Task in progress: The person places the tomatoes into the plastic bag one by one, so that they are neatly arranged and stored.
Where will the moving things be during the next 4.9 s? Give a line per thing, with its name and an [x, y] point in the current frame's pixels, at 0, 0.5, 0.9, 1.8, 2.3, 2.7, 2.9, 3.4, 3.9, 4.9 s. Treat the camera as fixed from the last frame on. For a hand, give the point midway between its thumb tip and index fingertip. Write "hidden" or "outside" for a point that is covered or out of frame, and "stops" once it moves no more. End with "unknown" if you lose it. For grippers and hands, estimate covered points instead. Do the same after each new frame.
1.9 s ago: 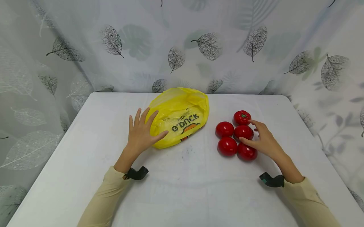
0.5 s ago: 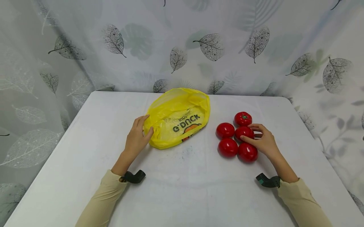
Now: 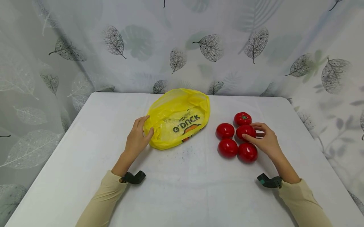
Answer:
red tomato: [246, 133] [246, 130] [241, 128] [225, 120] [212, 119] [202, 115] [198, 115] [188, 114] [177, 115] [161, 117]
right hand: [250, 129] [251, 127] [246, 124] [229, 116] [217, 115] [206, 112] [202, 111] [192, 110] [180, 111] [163, 114]

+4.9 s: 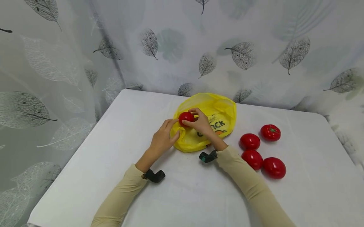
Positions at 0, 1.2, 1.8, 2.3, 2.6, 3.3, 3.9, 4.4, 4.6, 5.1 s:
right hand: [188, 116] [189, 119] [193, 120] [206, 123] [217, 127] [248, 136] [266, 146] [275, 155] [275, 158] [273, 165]

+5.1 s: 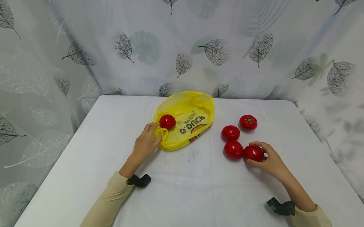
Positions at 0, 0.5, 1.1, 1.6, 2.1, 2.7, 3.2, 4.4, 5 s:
red tomato: [254, 154] [254, 154] [251, 151] [239, 149] [221, 145] [205, 139] [193, 137] [177, 130] [176, 133]
right hand: [250, 153] [252, 151] [250, 147] [238, 147] [219, 143] [204, 137] [191, 135] [175, 129] [173, 132]

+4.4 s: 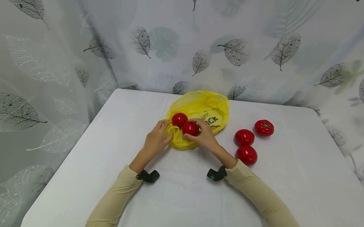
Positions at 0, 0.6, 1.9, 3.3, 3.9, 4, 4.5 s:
right hand: [188, 128] [186, 131] [195, 131] [244, 142] [248, 153] stops

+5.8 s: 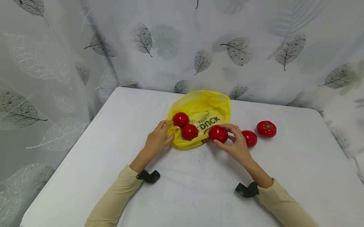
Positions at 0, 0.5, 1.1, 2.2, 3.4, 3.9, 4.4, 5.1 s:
red tomato: [218, 134] [208, 126] [196, 114] [188, 110] stops
right hand: [219, 134] [210, 124] [197, 112] [189, 106] [194, 106] [198, 111] [205, 117] [229, 124]

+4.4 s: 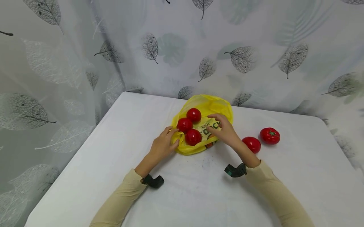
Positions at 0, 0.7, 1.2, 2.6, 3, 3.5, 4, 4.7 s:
red tomato: [251, 145] [251, 145] [251, 145] [247, 139] [240, 136] [227, 132] [212, 128] [204, 128]
right hand: [209, 122] [233, 129] [248, 135] [247, 137] [241, 133] [228, 129] [213, 126] [204, 125]

